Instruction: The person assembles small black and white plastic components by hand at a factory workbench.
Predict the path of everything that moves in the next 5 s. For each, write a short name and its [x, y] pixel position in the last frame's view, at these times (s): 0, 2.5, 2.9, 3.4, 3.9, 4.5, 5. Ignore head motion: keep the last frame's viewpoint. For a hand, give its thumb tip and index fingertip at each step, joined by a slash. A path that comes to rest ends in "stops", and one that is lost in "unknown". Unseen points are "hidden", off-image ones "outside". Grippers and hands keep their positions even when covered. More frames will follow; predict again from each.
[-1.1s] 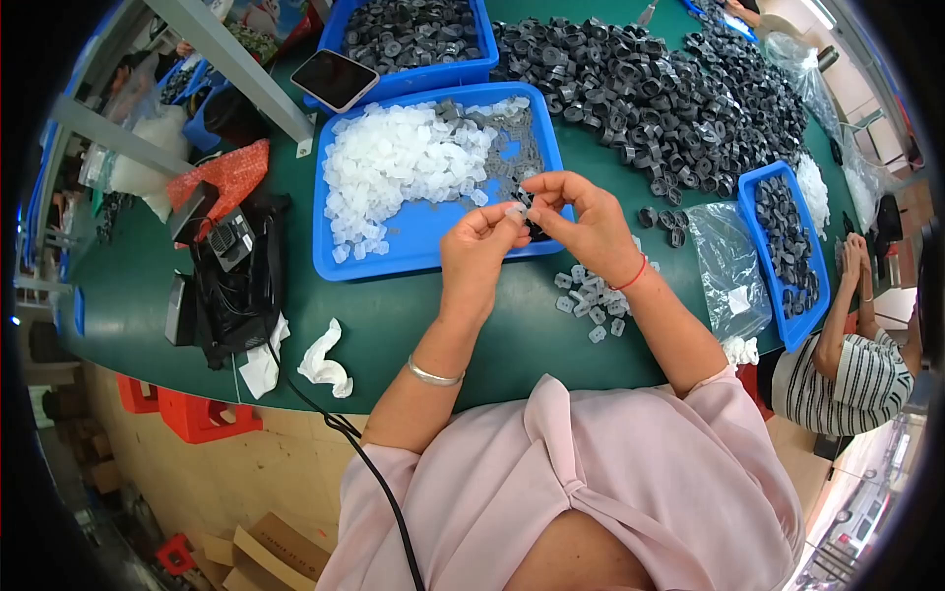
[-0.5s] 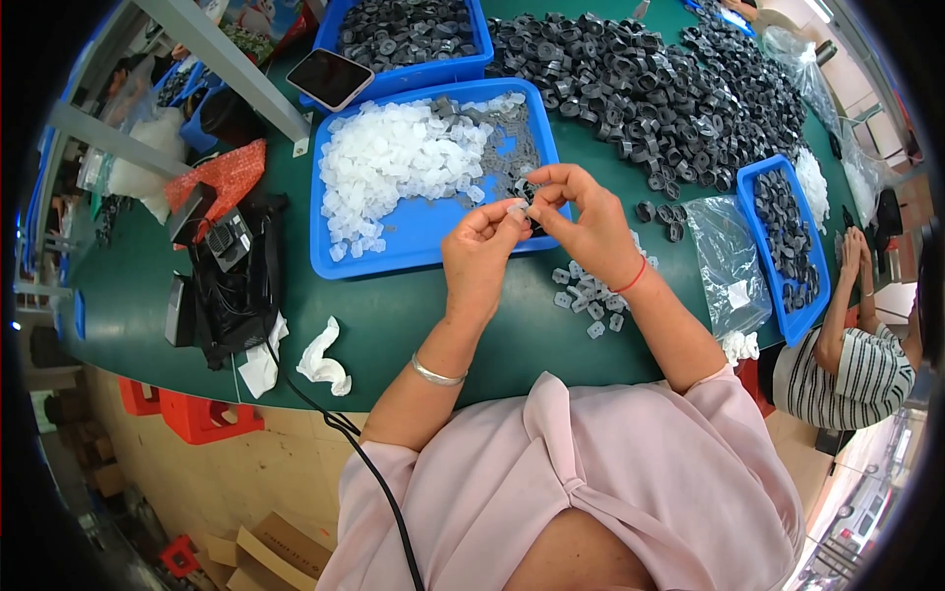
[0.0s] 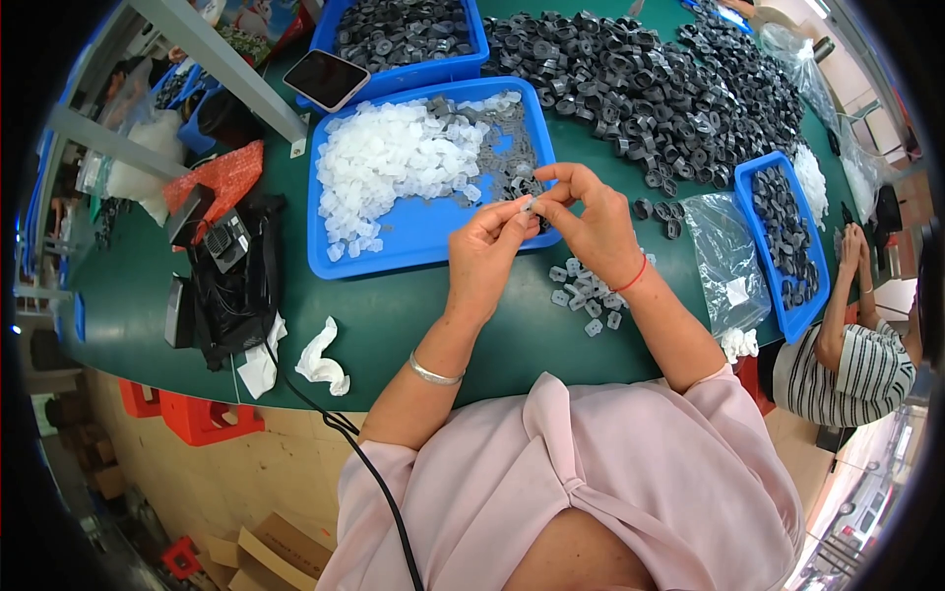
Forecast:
translucent white plastic cap: hidden [476, 192] [482, 196] [488, 190] [497, 199] [505, 201] [498, 191]
left hand: [524, 215]/[527, 198] [474, 200]/[473, 192] [481, 202]/[480, 195] [483, 191]/[487, 181] [496, 199]/[498, 192] [503, 203]/[506, 192] [497, 197]/[492, 178]
right hand: [543, 202]/[543, 175] [526, 208]/[531, 208] [509, 193]/[501, 186] [507, 187]/[499, 184] [518, 178]/[509, 165] [519, 189]/[516, 182] [514, 192]/[515, 186]

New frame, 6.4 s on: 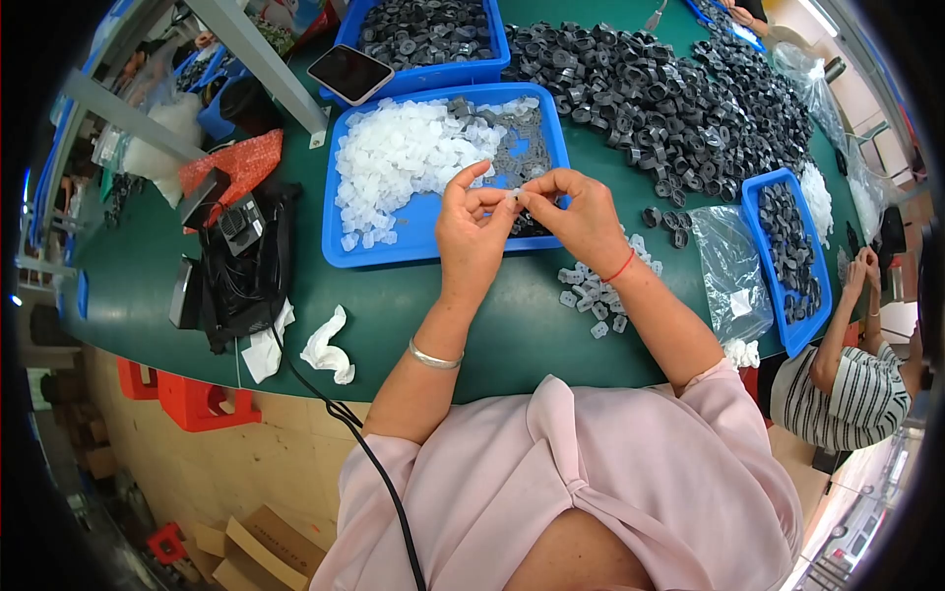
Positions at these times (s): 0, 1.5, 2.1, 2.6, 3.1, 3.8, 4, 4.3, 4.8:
translucent white plastic cap: [515, 195] [523, 191] [517, 195] [521, 195] [504, 192] [488, 180] [494, 188] [505, 192] [519, 198]
left hand: [511, 200]/[486, 166] [513, 198]/[520, 192] [513, 200]/[515, 196] [518, 201]/[521, 194] [499, 193]/[498, 188] [486, 186]/[488, 178] [493, 191]/[494, 185] [502, 194]/[503, 190] [516, 201]/[518, 193]
right hand: [527, 197]/[531, 195] [533, 195]/[533, 193] [532, 194]/[533, 193] [532, 198]/[538, 197] [538, 181]/[539, 178] [525, 161]/[530, 161] [543, 166]/[537, 160] [562, 168]/[550, 164] [557, 186]/[546, 179]

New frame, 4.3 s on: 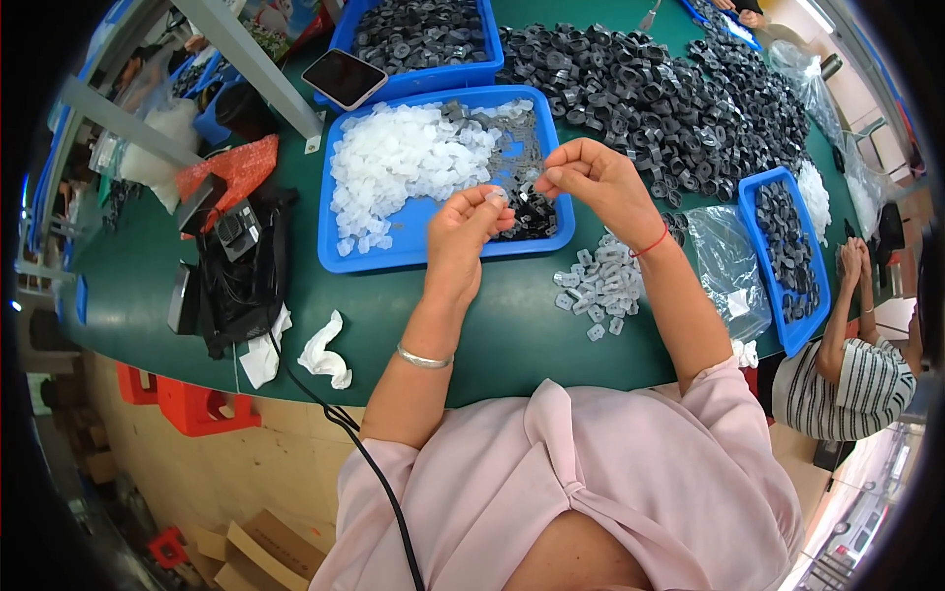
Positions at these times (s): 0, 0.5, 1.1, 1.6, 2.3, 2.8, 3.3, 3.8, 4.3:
shallow blue tray of white and dark parts: [444, 177] [444, 177] [444, 177] [444, 177] [444, 177] [444, 177] [444, 177] [447, 179] [461, 204]
translucent white plastic cap: [499, 195] [513, 201] [515, 201] [517, 206] [531, 205] [533, 205] [537, 208] [585, 265] hidden
left hand: [496, 198]/[498, 193] [510, 204]/[512, 196] [513, 206]/[516, 200] [517, 208]/[518, 202] [527, 216]/[533, 199] [526, 213]/[532, 199] [518, 210]/[520, 197] [484, 268]/[484, 247] [471, 221]/[476, 204]
right hand: [556, 171]/[544, 167] [551, 188]/[540, 182] [534, 202]/[525, 182] [537, 204]/[530, 175] [541, 204]/[539, 178] [549, 207]/[542, 178] [555, 204]/[547, 186] [596, 266]/[586, 259] [540, 234]/[534, 228]

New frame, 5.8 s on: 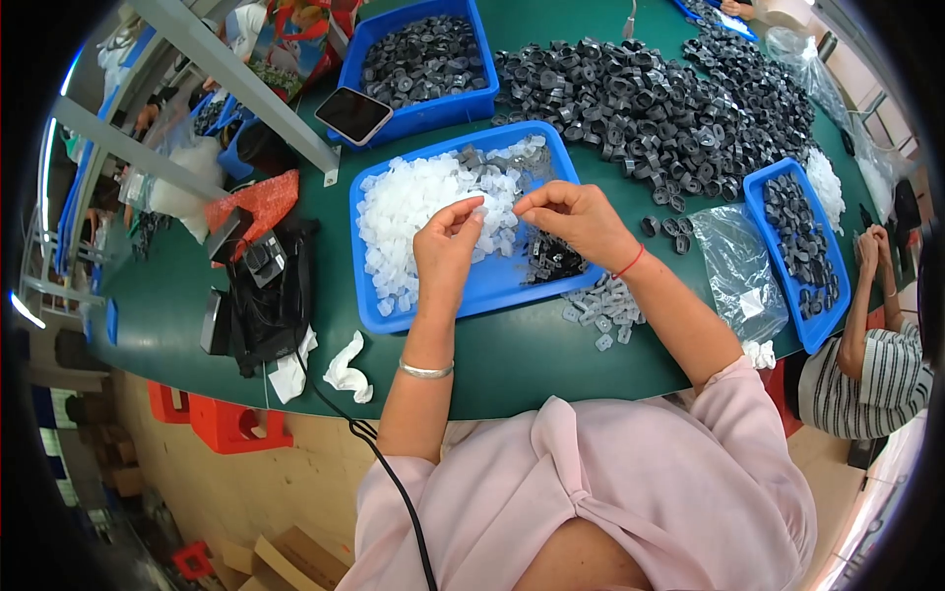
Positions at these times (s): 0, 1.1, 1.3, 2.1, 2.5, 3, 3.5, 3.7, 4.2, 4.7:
translucent white plastic cap: [478, 211] [510, 227] [509, 228] [509, 239] [507, 219] [486, 222] [504, 226] [508, 230] stops
left hand: [480, 216]/[481, 204] [510, 237]/[487, 209] [507, 237]/[483, 209] [509, 237]/[483, 214] [499, 226]/[505, 215] [484, 224]/[487, 215] [501, 231]/[507, 224] [506, 233]/[514, 227] unknown
right hand: [529, 215]/[519, 212] [526, 228]/[518, 207] [527, 228]/[526, 201] [519, 235]/[527, 232] [529, 225]/[527, 217] [549, 256]/[547, 254] [536, 231]/[538, 228] [530, 227]/[527, 221] [523, 234]/[519, 227] [525, 231]/[520, 210]

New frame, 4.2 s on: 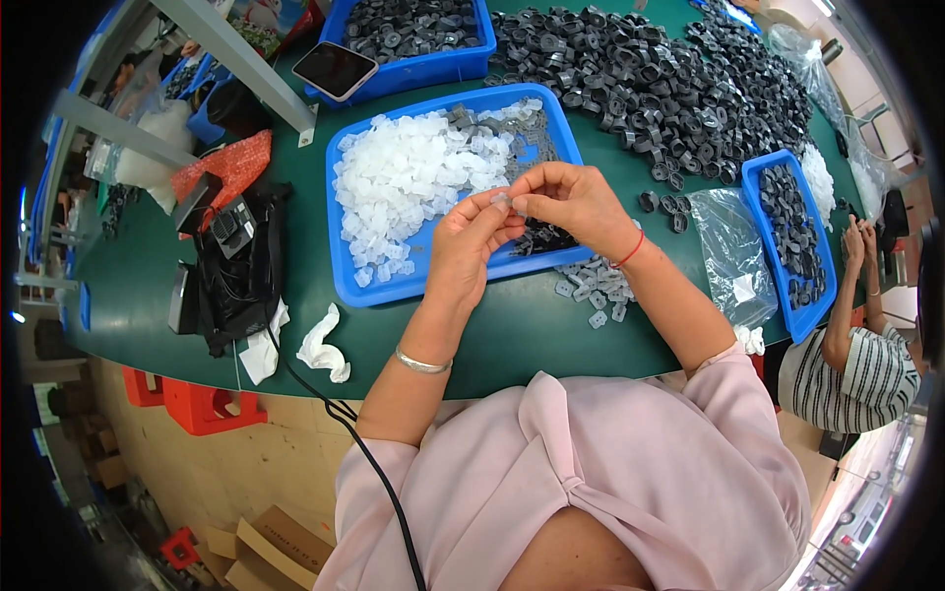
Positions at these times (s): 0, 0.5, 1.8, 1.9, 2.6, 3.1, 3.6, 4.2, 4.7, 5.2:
translucent white plastic cap: [502, 199] [506, 201] [514, 194] [514, 195] [520, 196] [607, 250] hidden hidden hidden hidden
translucent white plastic cap: hidden hidden hidden hidden hidden hidden [469, 213] [469, 191] [491, 196] [497, 202]
tiny black plastic insert: hidden hidden hidden hidden hidden hidden hidden hidden [543, 210] [552, 193]
right hand: [519, 202]/[515, 194] [521, 198]/[516, 176] [530, 193]/[527, 172] [529, 194]/[526, 172] [527, 197]/[523, 176] [617, 247]/[611, 237] [558, 231]/[554, 224] [548, 221]/[546, 218] [554, 211]/[551, 208] [563, 198]/[553, 191]

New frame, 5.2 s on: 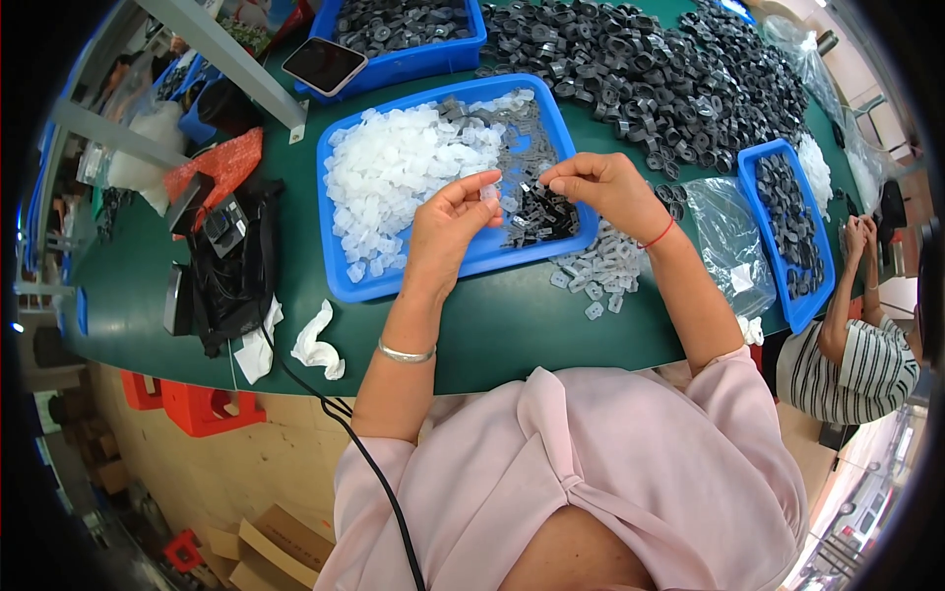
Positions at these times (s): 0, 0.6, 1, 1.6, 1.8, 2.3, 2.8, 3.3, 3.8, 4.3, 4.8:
translucent white plastic cap: [489, 194] [502, 191] [509, 201] [509, 202] [509, 201] [507, 200] [509, 195] [515, 201] stops
tiny black plastic insert: [545, 183] [542, 174] [536, 179] [539, 177] [542, 171] [540, 178] [531, 186] [521, 198] stops
left hand: [495, 201]/[496, 175] [496, 189]/[511, 181] [501, 191]/[515, 187] [512, 202]/[515, 191] [512, 201]/[514, 190] [508, 201]/[508, 187] [497, 193]/[505, 186] [512, 205]/[512, 189] [514, 206]/[508, 183] [520, 210]/[507, 180] [516, 206]/[500, 176]
right hand: [556, 188]/[546, 181] [561, 177]/[545, 172] [561, 171]/[544, 172] [559, 179]/[543, 174] [559, 174]/[546, 169] [554, 179]/[542, 174] [543, 192]/[531, 184] [540, 203]/[529, 193] [539, 203]/[531, 176] [536, 200]/[534, 178] [531, 205]/[535, 199]

